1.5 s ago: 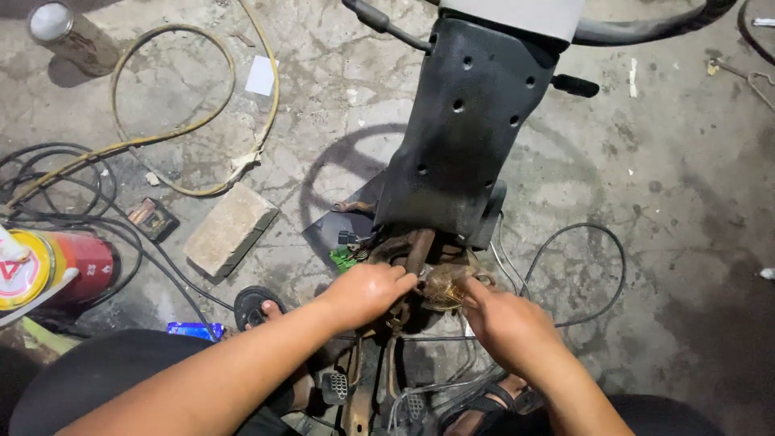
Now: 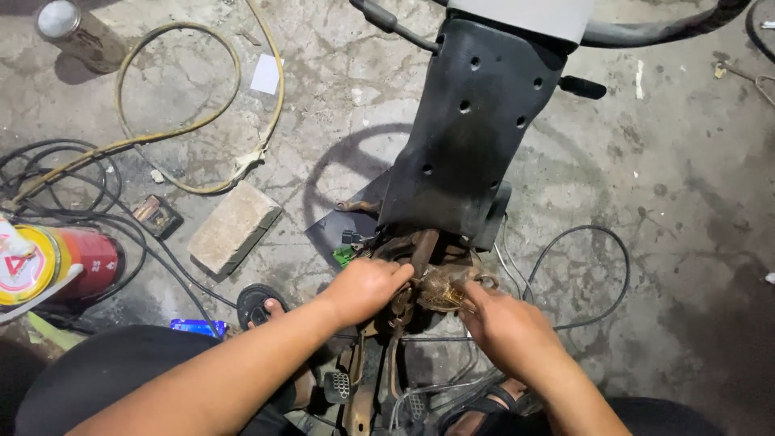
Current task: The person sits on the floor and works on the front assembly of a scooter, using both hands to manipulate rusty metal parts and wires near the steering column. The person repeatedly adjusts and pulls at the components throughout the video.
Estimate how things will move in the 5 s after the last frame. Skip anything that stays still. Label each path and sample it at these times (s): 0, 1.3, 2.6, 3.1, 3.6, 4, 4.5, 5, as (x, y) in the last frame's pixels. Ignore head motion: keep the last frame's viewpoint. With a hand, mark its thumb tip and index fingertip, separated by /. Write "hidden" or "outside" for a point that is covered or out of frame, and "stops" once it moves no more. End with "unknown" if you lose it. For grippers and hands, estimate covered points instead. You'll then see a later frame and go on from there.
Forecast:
brass wire brush with red handle: (455, 294) (466, 289) (427, 265) (366, 192) (368, 277) (362, 275) (367, 278) (374, 282)
small piece of brown sandpaper: hidden hidden (432, 284) (456, 256) (443, 274) (437, 276) (436, 277) (434, 282)
left hand: (386, 289)/(400, 278) (368, 271)/(363, 268) (421, 266)/(437, 271) (366, 200)/(379, 192) (350, 294)/(359, 272) (346, 291)/(354, 272) (350, 292)/(359, 270) (328, 292)/(374, 264)
right hand: (464, 315)/(463, 294) (472, 306)/(467, 283) (427, 296)/(411, 288) (456, 273)/(458, 268) (449, 285)/(440, 268) (436, 292)/(430, 276) (436, 300)/(428, 287) (445, 298)/(425, 284)

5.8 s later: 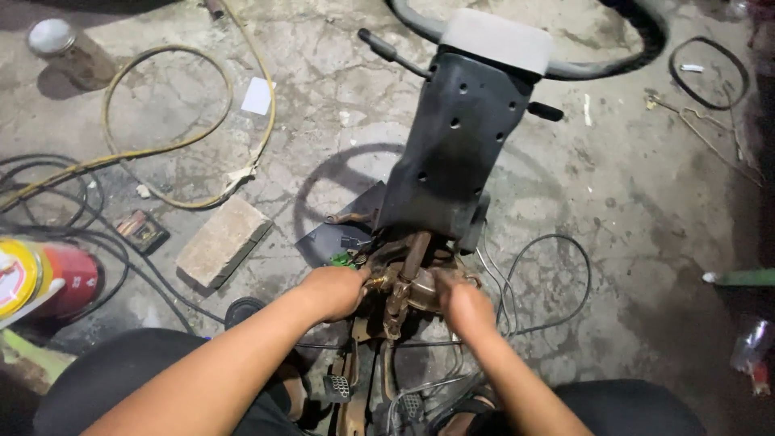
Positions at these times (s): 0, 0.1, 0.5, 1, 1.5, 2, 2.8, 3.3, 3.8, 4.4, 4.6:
small piece of brown sandpaper: (441, 279) (447, 280) (456, 287) (439, 279) (448, 277) (457, 274) (425, 278) (422, 281) (424, 279) (417, 244) (405, 251)
left hand: (364, 291)/(363, 280) (364, 290)/(363, 281) (364, 288)/(365, 279) (365, 291)/(365, 281) (365, 292)/(364, 280) (362, 295)/(364, 282) (360, 293)/(357, 284) (358, 293)/(356, 287) (356, 293)/(352, 290) (354, 295)/(348, 296) (355, 298)/(348, 300)
right hand: (440, 297)/(431, 280) (443, 303)/(439, 289) (449, 302)/(450, 292) (444, 304)/(438, 285) (444, 287)/(447, 289) (457, 284)/(459, 285) (434, 294)/(422, 280) (427, 295)/(419, 281) (430, 302)/(423, 293) (434, 275)/(412, 246) (430, 276)/(407, 254)

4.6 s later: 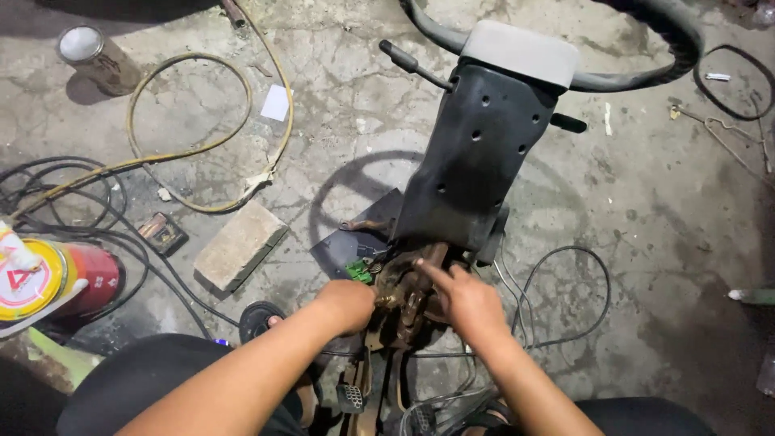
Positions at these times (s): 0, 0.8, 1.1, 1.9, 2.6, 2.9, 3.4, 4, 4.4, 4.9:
small piece of brown sandpaper: (419, 262) (414, 274) (412, 277) (409, 283) (407, 293) stops
left hand: (368, 307)/(360, 309) (366, 302)/(361, 301) (370, 304)/(363, 303) (351, 301)/(364, 298) (366, 301)/(363, 302) stops
right hand: (444, 287)/(421, 265) (436, 296)/(416, 278) (438, 292)/(418, 271) (427, 300)/(410, 278) (416, 307)/(406, 293) (412, 303)/(408, 291) (417, 305)/(413, 299) (417, 304)/(409, 295) (417, 306)/(414, 301) (414, 306)/(403, 293)

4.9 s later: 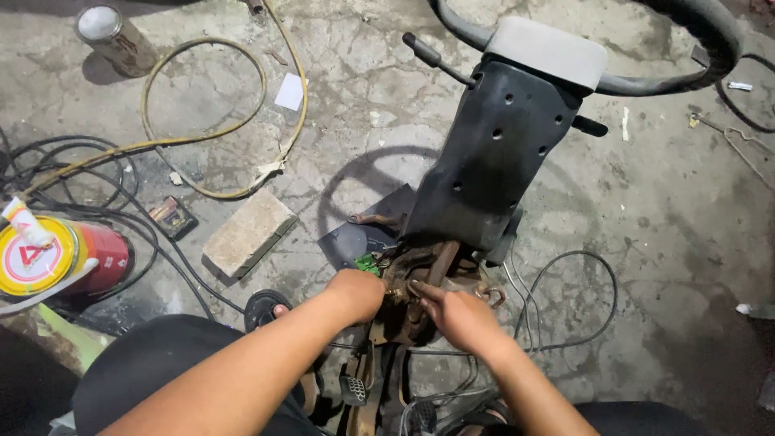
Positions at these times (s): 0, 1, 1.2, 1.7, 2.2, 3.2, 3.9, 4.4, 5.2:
brass wire brush with red handle: (392, 293) (387, 291) (386, 289) (388, 288) (385, 285) (387, 289) (396, 285) (402, 285) (408, 291)
small piece of brown sandpaper: (415, 288) (414, 286) (417, 290) (417, 289) (417, 292) (476, 298) (447, 292) (445, 296) (447, 248)
left hand: (373, 297)/(368, 299) (372, 297)/(364, 296) (381, 288)/(379, 279) (384, 300)/(384, 278) (370, 291)/(361, 289) (369, 293)/(361, 294) (379, 287)/(367, 295) (374, 291)/(378, 291) (390, 296)/(389, 290)
right hand: (422, 302)/(411, 289) (423, 300)/(414, 285) (423, 307)/(416, 288) (423, 304)/(414, 290) (425, 307)/(415, 294) (474, 303)/(465, 296) (437, 303)/(439, 298) (441, 306)/(441, 294) (468, 272)/(447, 240)

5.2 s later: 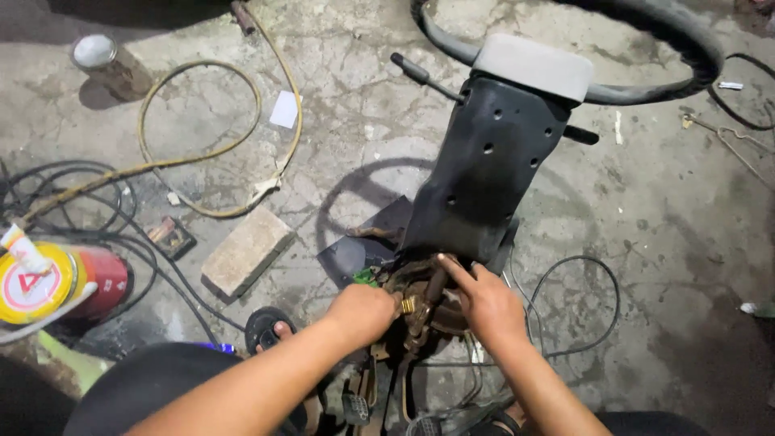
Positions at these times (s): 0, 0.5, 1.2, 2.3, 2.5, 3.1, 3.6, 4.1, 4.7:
brass wire brush with red handle: (406, 305) (402, 303) (397, 283) (401, 290) (401, 290) (399, 300) (399, 303) (388, 304) (387, 308)
small piece of brown sandpaper: (443, 262) (417, 288) (425, 289) (446, 304) (445, 297) (447, 305) (447, 299) (432, 307) (417, 309)
left hand: (388, 311)/(387, 305) (379, 307)/(386, 305) (377, 289)/(384, 277) (392, 298)/(392, 283) (393, 297)/(393, 283) (394, 304)/(387, 295) (395, 309)/(388, 299) (351, 310)/(364, 309) (357, 311)/(363, 314)
right hand: (465, 284)/(443, 254) (438, 315)/(417, 283) (432, 320)/(432, 283) (442, 302)/(441, 289) (447, 294)/(447, 284) (441, 303)/(445, 289) (438, 300)/(439, 287) (443, 344)/(431, 302) (429, 320)/(418, 309)

